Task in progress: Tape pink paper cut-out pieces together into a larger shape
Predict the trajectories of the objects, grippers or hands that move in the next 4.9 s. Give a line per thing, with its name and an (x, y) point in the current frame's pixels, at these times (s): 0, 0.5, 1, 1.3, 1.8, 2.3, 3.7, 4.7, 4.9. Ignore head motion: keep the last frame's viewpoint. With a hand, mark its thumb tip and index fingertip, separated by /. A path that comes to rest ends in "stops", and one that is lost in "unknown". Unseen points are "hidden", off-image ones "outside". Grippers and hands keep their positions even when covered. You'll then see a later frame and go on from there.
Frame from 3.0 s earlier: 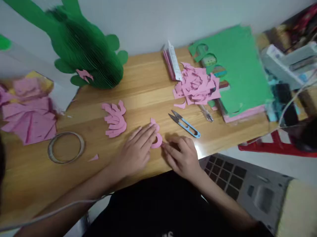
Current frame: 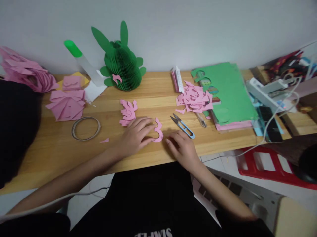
left hand: (155, 138)/(158, 127) (150, 156)/(156, 142) (150, 158)/(152, 145) (150, 158)/(153, 144) (149, 156)/(157, 141) (147, 155)/(156, 142) (145, 151)/(152, 143) (124, 120)/(127, 118) (126, 120)/(128, 119)
right hand: (167, 139)/(165, 138) (159, 138)/(157, 130) (155, 141)/(155, 127) (157, 134)/(154, 123) (157, 134)/(155, 123) (159, 137)/(156, 127) (156, 145)/(154, 125) (158, 119)/(157, 117) (163, 118)/(161, 117)

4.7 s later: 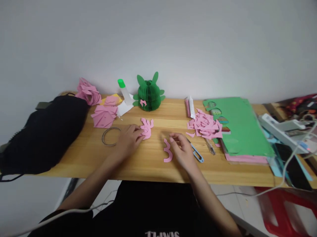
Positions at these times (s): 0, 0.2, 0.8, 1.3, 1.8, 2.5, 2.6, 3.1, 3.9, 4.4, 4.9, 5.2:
wavy pink paper cut-out: (167, 150) (167, 150) (167, 152) (166, 151) (173, 146) (178, 150) stops
left hand: (142, 135)/(143, 133) (143, 134)/(144, 133) (142, 134)/(144, 132) (161, 149)/(162, 149) (169, 147)/(170, 145) (175, 150)/(178, 151) (177, 156)/(178, 152) (179, 163)/(180, 152) (179, 160)/(180, 152) (178, 159)/(178, 151) (178, 158)/(179, 153) (177, 166)/(179, 144)
right hand: (170, 139)/(169, 137) (174, 139)/(172, 137) (171, 157)/(174, 157) (169, 154)/(171, 157) (172, 151)/(171, 152) (174, 150)/(179, 146) (175, 150)/(179, 145) (177, 149)/(180, 148) (177, 147)/(177, 149) (174, 148)/(175, 148) (177, 146)/(177, 148) (179, 143)/(180, 146)

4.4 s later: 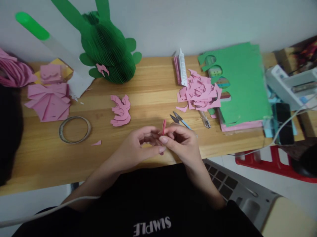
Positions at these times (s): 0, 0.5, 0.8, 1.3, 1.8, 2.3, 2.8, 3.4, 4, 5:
wavy pink paper cut-out: (163, 134) (165, 135) (166, 136) (170, 135) (171, 134) (166, 132) (166, 128) (169, 123) (165, 120) (168, 125)
left hand: (166, 149)/(167, 137) (166, 149)/(167, 141) (165, 159)/(167, 128) (168, 154)/(168, 127) (161, 151)/(163, 130) (158, 146)/(160, 128) (156, 143)/(164, 139) (152, 138)/(162, 137) (152, 135)/(158, 137) (154, 137)/(158, 136)
right hand: (158, 138)/(161, 136) (163, 136)/(164, 136) (165, 132)/(167, 133) (170, 129)/(170, 130) (175, 129)/(173, 131) (162, 147)/(164, 129) (158, 145)/(161, 127) (158, 135)/(164, 120) (158, 134)/(165, 118) (165, 129)/(169, 122)

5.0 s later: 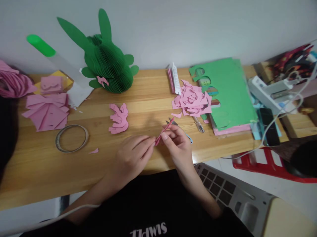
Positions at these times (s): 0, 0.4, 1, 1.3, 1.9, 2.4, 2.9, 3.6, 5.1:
wavy pink paper cut-out: (164, 131) (166, 132) (165, 132) (165, 132) (164, 134) (164, 134) (164, 136) (164, 134) (156, 133)
left hand: (152, 142)/(155, 142) (152, 143)/(156, 143) (150, 141)/(155, 141) (150, 141)/(155, 141) (150, 142)/(155, 141) (151, 142)/(157, 140) (151, 143)/(156, 141) (158, 148)/(162, 144) unknown

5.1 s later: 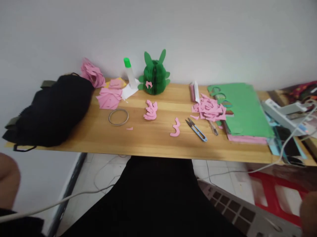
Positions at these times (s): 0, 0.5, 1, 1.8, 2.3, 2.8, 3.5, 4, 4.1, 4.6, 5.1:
thin roll of white tape: (118, 117) (118, 117) (118, 117) (158, 119) (166, 122) (166, 127) (168, 130) (171, 129) (172, 128) stops
blue thread snips: (197, 130) (197, 130) (197, 130) (197, 130) (197, 130) (197, 130) (196, 132) (203, 130) (201, 126) (191, 126) (191, 125)

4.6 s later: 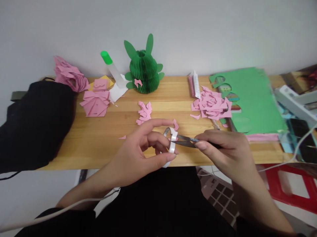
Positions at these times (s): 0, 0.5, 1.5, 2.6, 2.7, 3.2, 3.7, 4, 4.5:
thin roll of white tape: (169, 147) (169, 148) (166, 145) (103, 128) stops
blue thread snips: (191, 142) (191, 141) (188, 135) (177, 118) (179, 119) (182, 122) (181, 126) (181, 129) (188, 121)
small white piece of tape: hidden hidden hidden (163, 123) (166, 123) (170, 128) (170, 133) (171, 136) (173, 128)
left hand: (174, 155)/(174, 125) (173, 155)/(174, 129) (168, 151)/(169, 134) (163, 126)/(163, 121) (166, 126)/(166, 121) (168, 129)/(169, 131) (170, 135)/(169, 134) (169, 136)/(170, 137) (174, 129)/(169, 131)
right hand: (192, 140)/(191, 147) (191, 137)/(193, 151) (191, 132)/(189, 140) (168, 123)/(167, 127) (168, 125)/(168, 128) (171, 130)/(174, 132) (169, 133)/(175, 137) (168, 136)/(178, 140) (181, 127)/(177, 133)

